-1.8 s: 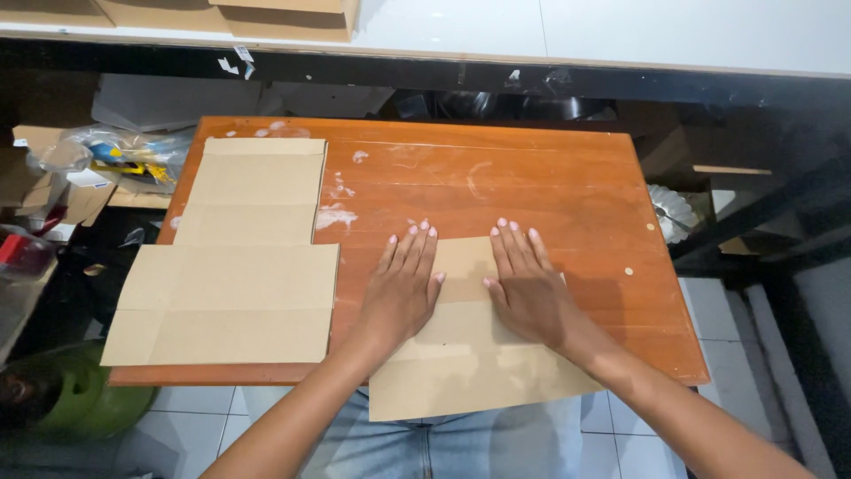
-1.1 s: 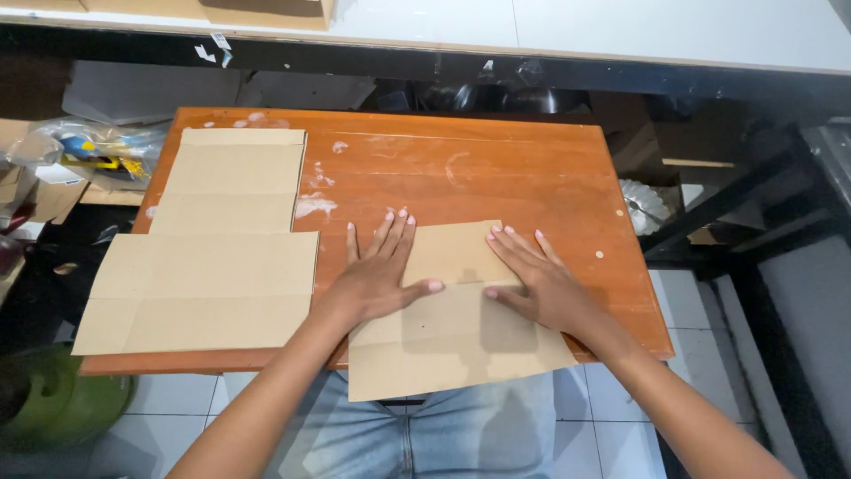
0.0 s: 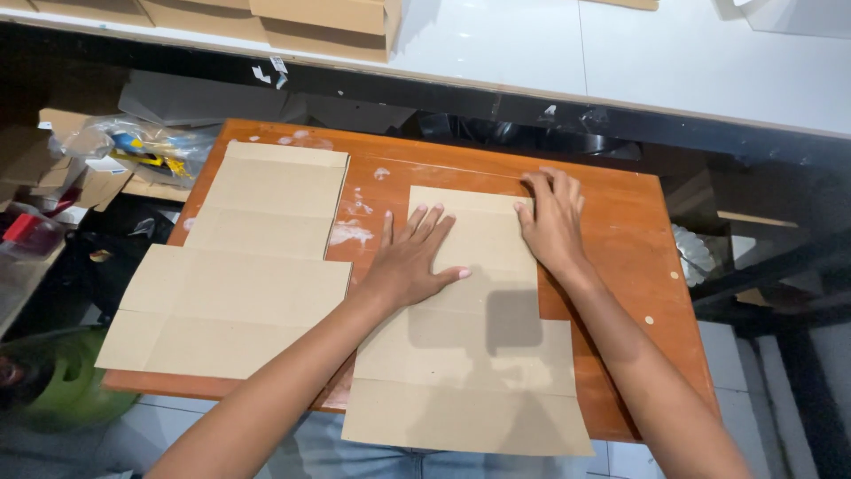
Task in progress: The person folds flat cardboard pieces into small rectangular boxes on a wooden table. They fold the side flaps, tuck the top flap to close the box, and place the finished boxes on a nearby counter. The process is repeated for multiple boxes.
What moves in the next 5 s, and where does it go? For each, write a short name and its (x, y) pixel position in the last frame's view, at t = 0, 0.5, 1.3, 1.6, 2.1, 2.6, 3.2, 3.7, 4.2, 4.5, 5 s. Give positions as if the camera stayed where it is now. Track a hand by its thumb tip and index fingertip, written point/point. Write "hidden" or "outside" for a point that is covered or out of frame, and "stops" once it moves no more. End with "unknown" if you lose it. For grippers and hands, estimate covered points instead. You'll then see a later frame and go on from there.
brown cardboard box blank: (471, 330) (471, 331) (481, 338) (478, 323) (485, 328) (488, 319) (489, 314) (489, 298) stops
left hand: (467, 269)/(451, 222) (465, 276)/(448, 214) (393, 433)/(390, 392) (426, 440)/(444, 410) (430, 406)/(439, 395) (423, 368)/(433, 320) (434, 364)/(408, 300) (447, 366)/(449, 324) (447, 372)/(450, 352) (461, 387)/(455, 355) (467, 404)/(454, 347)
right hand: (516, 206)/(519, 184) (457, 252)/(463, 209) (443, 410)/(450, 350) (484, 371)/(474, 326) (444, 433)/(439, 397) (421, 441)/(432, 382) (445, 446)/(452, 387) (466, 418)/(467, 364) (429, 348)/(429, 289) (427, 354)/(422, 297) (438, 341)/(425, 294)

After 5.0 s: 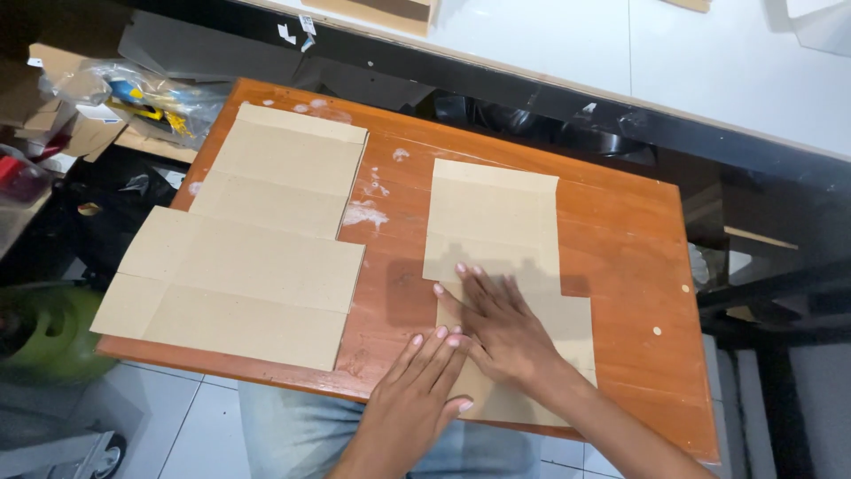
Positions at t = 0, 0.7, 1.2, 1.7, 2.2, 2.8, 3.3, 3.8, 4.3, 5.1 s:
brown cardboard box blank: (503, 293) (496, 313) (489, 317) (492, 316) (496, 320) (498, 323) stops
left hand: (472, 398)/(464, 341) (464, 333)/(444, 274) (479, 344)/(454, 292) (475, 345)/(457, 292) (467, 295)/(437, 239) (482, 305)/(459, 252) (482, 304)/(451, 256) (489, 313)/(471, 257) (486, 310)/(472, 263) (482, 309)/(465, 263)
right hand: (447, 333)/(437, 284) (452, 313)/(462, 249) (453, 316)/(427, 271) (468, 283)/(442, 249) (468, 271)/(463, 225) (475, 255)/(458, 228) (451, 245)/(438, 229) (437, 226)/(425, 210) (448, 244)/(431, 220) (434, 219)/(429, 205)

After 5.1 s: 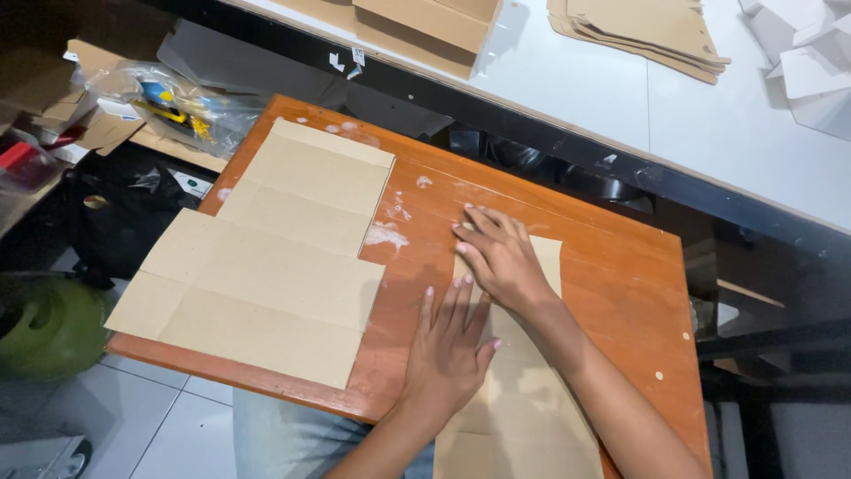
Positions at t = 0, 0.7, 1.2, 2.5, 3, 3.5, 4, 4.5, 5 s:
brown cardboard box blank: (513, 359) (516, 363) (514, 366) (510, 353) (509, 353) (508, 363) (500, 369) (490, 368) (489, 364)
left hand: (498, 339)/(485, 293) (496, 338)/(483, 301) (499, 338)/(492, 292) (526, 262)/(535, 239) (522, 252)/(523, 243) (528, 258)/(523, 240) (528, 261)/(523, 239) (530, 274)/(559, 254) (532, 302)/(542, 257)
right hand: (460, 247)/(454, 233) (440, 255)/(457, 227) (542, 255)/(574, 234) (539, 279)/(541, 239) (507, 292)/(527, 259) (534, 255)/(538, 232) (528, 350)/(538, 317) (514, 366)/(522, 340) (519, 339)/(533, 306)

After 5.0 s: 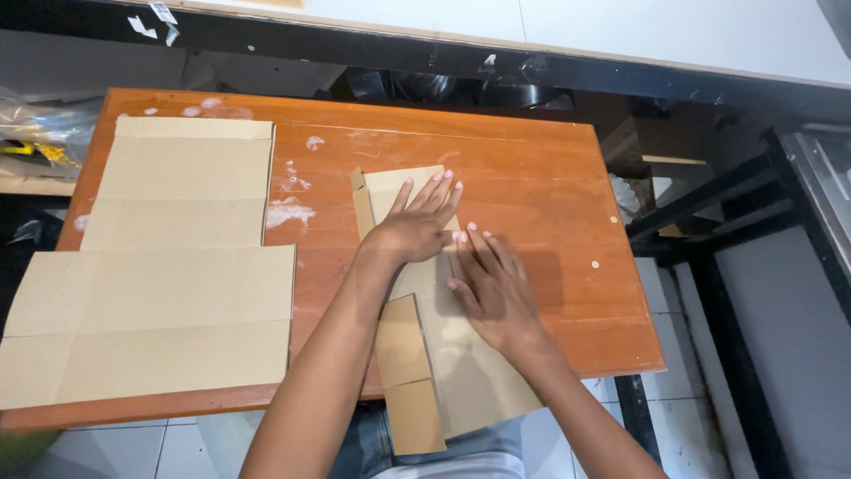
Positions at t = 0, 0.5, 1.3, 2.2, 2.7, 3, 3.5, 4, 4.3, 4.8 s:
brown cardboard box blank: (432, 309) (435, 312) (428, 297) (430, 303) (428, 282) (427, 276) (420, 274) (419, 275) (420, 277) (413, 281)
left hand: (459, 235)/(459, 187) (456, 235)/(460, 190) (468, 272)/(486, 224) (455, 285)/(478, 223) (510, 278)/(522, 240) (503, 329)/(499, 302) (478, 325)/(493, 295) (475, 321)/(490, 299) (481, 326)/(490, 297) (444, 373)/(438, 313)
right hand: (451, 276)/(460, 239) (483, 353)/(486, 312) (479, 323)/(467, 316) (536, 409)/(544, 369) (548, 329)/(594, 288) (533, 330)/(573, 283) (516, 362)/(504, 348) (504, 377)/(505, 326) (530, 408)/(521, 373) (488, 387)/(485, 274)

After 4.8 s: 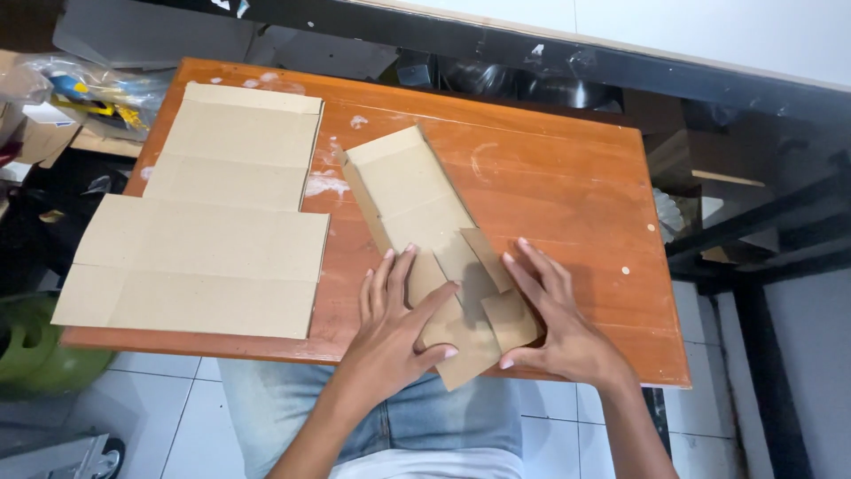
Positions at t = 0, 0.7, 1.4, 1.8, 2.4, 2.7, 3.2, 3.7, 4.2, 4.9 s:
brown cardboard box blank: (433, 255) (417, 247) (413, 233) (417, 238) (408, 233) (423, 218) (429, 233) (421, 237) (415, 245) (404, 250)
left hand: (453, 350)/(454, 290) (450, 355)/(448, 302) (412, 321)/(408, 301) (376, 292)/(370, 286) (344, 270)/(355, 219) (367, 271)/(343, 203) (384, 212)/(359, 158) (368, 211)/(367, 183) (360, 202)/(350, 175) (335, 208)/(357, 156)
right hand: (495, 368)/(505, 258) (482, 288)/(476, 243) (480, 255)/(466, 237) (484, 268)/(468, 256) (477, 263)/(446, 214) (489, 261)/(484, 197) (473, 257)/(472, 186) (461, 241)/(500, 177) (467, 242)/(495, 207) (470, 338)/(499, 232)

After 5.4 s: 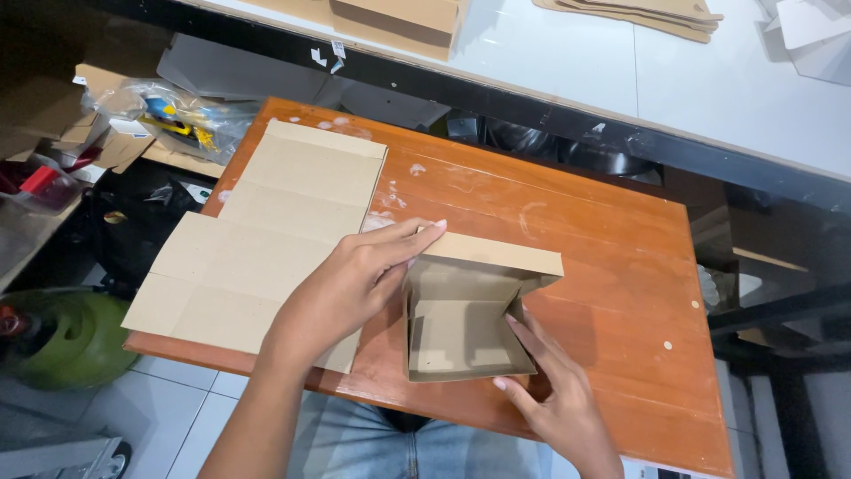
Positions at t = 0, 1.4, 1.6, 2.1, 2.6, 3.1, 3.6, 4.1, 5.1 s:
brown cardboard box blank: (473, 306) (469, 339) (462, 338) (466, 335) (471, 332) (471, 337) (471, 330) stops
left hand: (400, 262)/(447, 228) (387, 350)/(426, 340) (382, 360)/(424, 351) (398, 373)/(429, 355) (414, 376)/(430, 346) (408, 386)/(427, 358) (407, 374)/(430, 355) (405, 373)/(433, 351) (397, 364)/(418, 353)
right hand: (500, 378)/(510, 316) (544, 352)/(529, 340) (536, 404)/(556, 322) (511, 387)/(524, 336) (510, 386)/(534, 329) (518, 373)/(535, 337) (518, 373)/(559, 330) (544, 361)/(550, 330) (535, 377)/(535, 379)

